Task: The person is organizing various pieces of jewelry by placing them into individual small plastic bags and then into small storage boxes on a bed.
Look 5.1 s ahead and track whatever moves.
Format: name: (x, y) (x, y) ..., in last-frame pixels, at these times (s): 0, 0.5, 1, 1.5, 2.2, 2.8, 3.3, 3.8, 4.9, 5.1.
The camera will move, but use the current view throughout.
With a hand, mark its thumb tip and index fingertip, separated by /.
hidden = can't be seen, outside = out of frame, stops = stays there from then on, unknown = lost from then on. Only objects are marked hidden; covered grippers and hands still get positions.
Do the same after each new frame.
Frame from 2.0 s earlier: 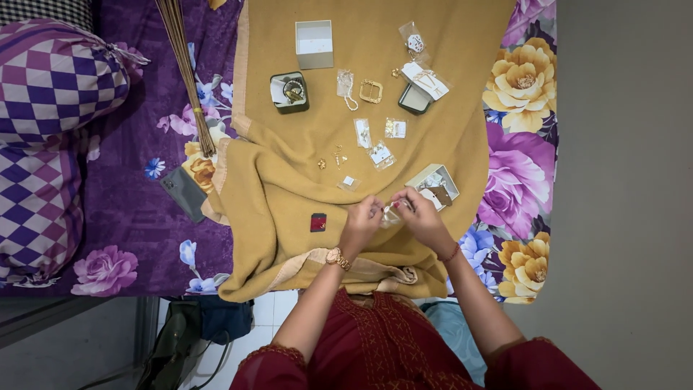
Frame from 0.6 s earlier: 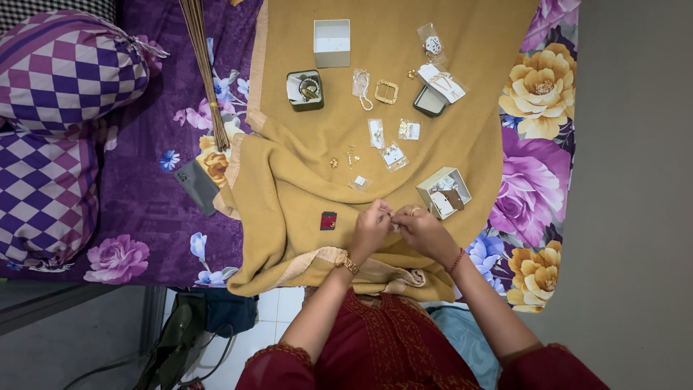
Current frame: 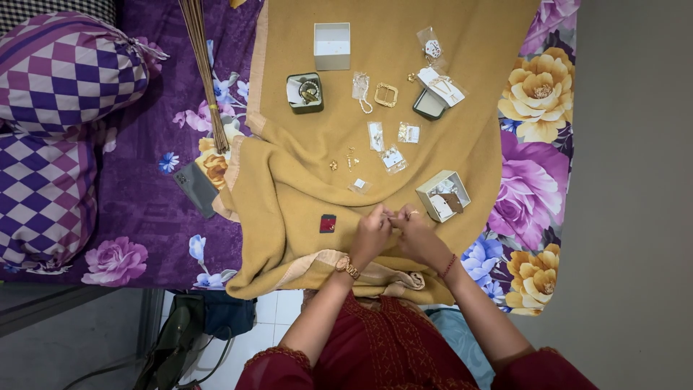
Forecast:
clear plastic jewelry pouch: (393, 221) (393, 218) (392, 197) (389, 181) (359, 151) (358, 150) (388, 150) (392, 183) (390, 218) (391, 218)
pearl bracelet: (365, 103) (365, 103) (365, 103) (365, 103) (365, 98) (382, 106) (399, 140) (391, 178) (388, 211) (390, 211)
left hand: (387, 222)/(391, 219) (393, 220)/(394, 220) (394, 197)/(396, 194) (383, 173)/(387, 172) (347, 152)/(349, 148) (347, 150)/(349, 145) (377, 149)/(381, 145) (385, 180)/(389, 179) (383, 215)/(389, 221) (383, 218)/(386, 219)
right hand: (399, 237)/(393, 229) (396, 218)/(394, 221) (400, 202)/(399, 202) (396, 187)/(390, 188) (358, 118)/(361, 92) (397, 119)/(390, 116) (414, 147)/(405, 148) (403, 185)/(397, 186) (397, 218)/(390, 213) (395, 215)/(390, 205)

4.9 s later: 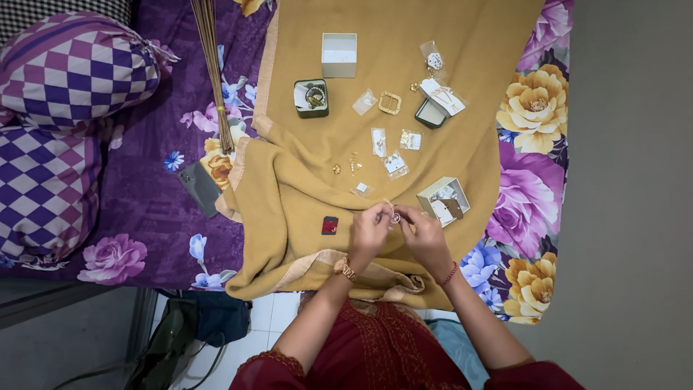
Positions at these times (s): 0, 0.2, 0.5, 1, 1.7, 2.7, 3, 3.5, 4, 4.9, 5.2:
clear plastic jewelry pouch: (394, 218) (395, 218) (392, 218) (397, 218) (398, 219) (398, 209) (399, 208) (403, 209) (406, 209) (432, 216) (456, 206)
left hand: (387, 215)/(393, 221) (388, 218)/(390, 219) (383, 214)/(382, 210) (397, 227)/(395, 225) (389, 221)/(387, 218) (390, 208)/(390, 205) (387, 209)/(387, 206) (389, 209)/(391, 207) (400, 211)/(401, 210) (386, 221)/(385, 209) (332, 225)/(319, 212)
right hand: (400, 219)/(394, 214) (399, 215)/(395, 205) (397, 218)/(393, 217) (402, 231)/(398, 229) (399, 232)/(393, 225) (405, 218)/(395, 207) (404, 216)/(394, 212) (401, 215)/(401, 215) (406, 218)/(405, 215) (448, 217)/(445, 211) (467, 214)/(471, 211)

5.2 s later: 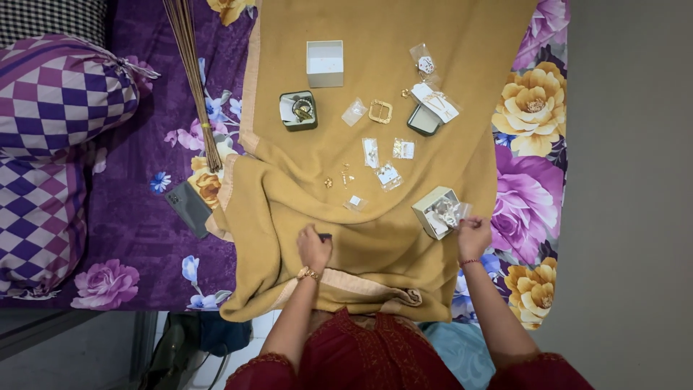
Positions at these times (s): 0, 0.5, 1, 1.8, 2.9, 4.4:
clear plastic jewelry pouch: (453, 214) (438, 212) stops
red and black earring card: (324, 237) (325, 240) (312, 216) (329, 220) (360, 219) (337, 215)
small clear bag with white label: (355, 202) (355, 202) (355, 202) (355, 202) (355, 202) (387, 172)
thin gold dangling jewelry piece: (346, 178) (346, 178) (345, 185) (374, 197) (441, 213) hidden
left hand: (327, 238)/(313, 225) (326, 240)/(326, 236) (314, 216)/(312, 210) (328, 220)/(326, 213) (355, 219)/(355, 211) (331, 217)/(331, 210)
right hand: (464, 221)/(468, 219) (366, 196)/(358, 186) (344, 206)/(341, 185) (374, 196)/(375, 193) (446, 217)/(442, 209) (391, 177)/(391, 165)

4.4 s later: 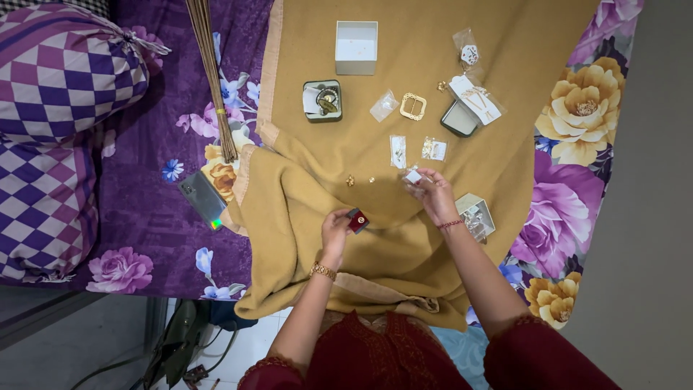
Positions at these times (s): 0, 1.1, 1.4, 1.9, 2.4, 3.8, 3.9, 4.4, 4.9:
red and black earring card: (356, 220) (368, 237) (373, 239) (372, 238) (361, 221) (394, 211) (396, 215) (392, 253) (390, 301)
small clear bag with white label: (414, 179) (484, 222) (465, 222) (468, 218) (383, 196) stops
small gold stud earring: (371, 180) (371, 180) (371, 180) (371, 180) (371, 180) (397, 221) (400, 226) (389, 284) (402, 318)
left hand: (349, 219)/(349, 210) (361, 235)/(362, 225) (367, 236)/(368, 225) (371, 240)/(367, 224) (357, 225)/(354, 211) (400, 225)/(398, 216) (400, 229)/(400, 221) (389, 261)/(389, 256) (371, 310)/(386, 299)
right hand: (417, 182)/(418, 168) (485, 228)/(493, 223) (471, 226)/(476, 222) (476, 221)/(477, 216) (386, 198)/(385, 192) (399, 227)/(393, 219) (402, 229)/(402, 220) (390, 280)/(393, 274) (402, 314)/(404, 310)

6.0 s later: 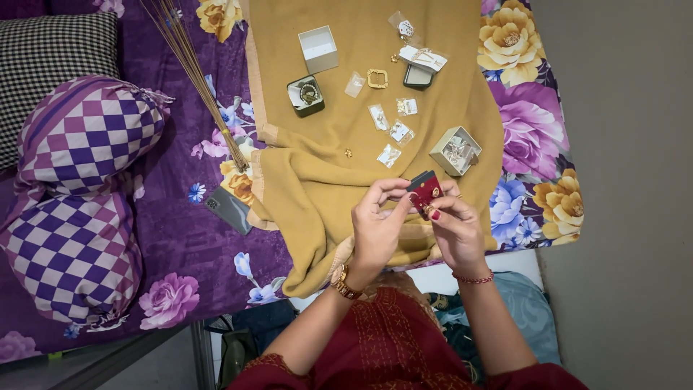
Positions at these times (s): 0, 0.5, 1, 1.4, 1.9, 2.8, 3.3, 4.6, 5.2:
red and black earring card: (424, 191) (423, 189) (414, 201) (408, 202) (418, 171) (448, 150) stops
small clear bag with white label: (389, 155) (389, 155) (389, 155) (389, 155) (389, 155) (389, 155) (389, 155) (374, 147) (363, 115)
small gold stud earring: (428, 208) (422, 204) (419, 193) (417, 186) (415, 179) hidden hidden hidden hidden
gold cluster earring: (394, 58) (394, 58) (394, 58) (394, 58) (394, 58) (394, 58) (395, 62) (401, 80) (378, 114)
left hand: (412, 198)/(407, 184) (409, 197)/(404, 183) (407, 198)/(407, 191) (399, 192)/(396, 194) (383, 192)/(375, 172) (347, 177)/(343, 172) (346, 164)/(344, 160) (372, 155)/(375, 150) (355, 123)/(361, 108)
right hand: (431, 210)/(429, 209) (426, 205)/(428, 201) (415, 201)/(435, 214) (407, 204)/(443, 214) (413, 182)/(430, 160) (417, 123)/(416, 111) (391, 77)/(387, 58) (405, 81)/(406, 73) (389, 115)/(381, 107)

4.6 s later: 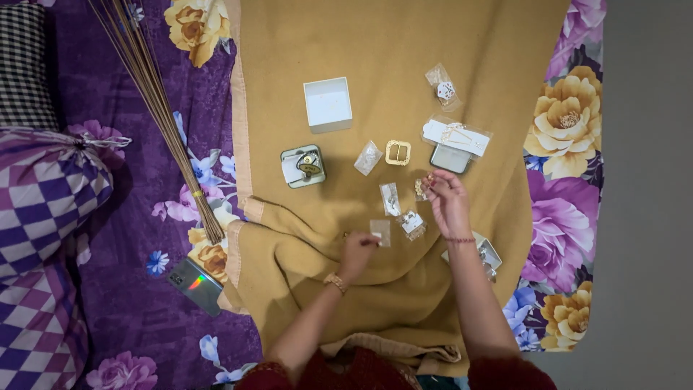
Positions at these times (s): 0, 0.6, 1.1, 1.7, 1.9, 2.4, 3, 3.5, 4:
small clear bag with white label: (379, 233) (376, 276) outside outside outside outside outside outside outside
gold cluster earring: (429, 179) (396, 290) outside hidden hidden hidden hidden hidden hidden
left hand: (375, 245)/(380, 240) (364, 289)/(375, 276) outside/(364, 389) outside outside outside outside outside outside
right hand: (433, 183)/(436, 171) (410, 289)/(402, 276) (423, 379)/(428, 375) outside/(389, 387) outside outside outside outside outside

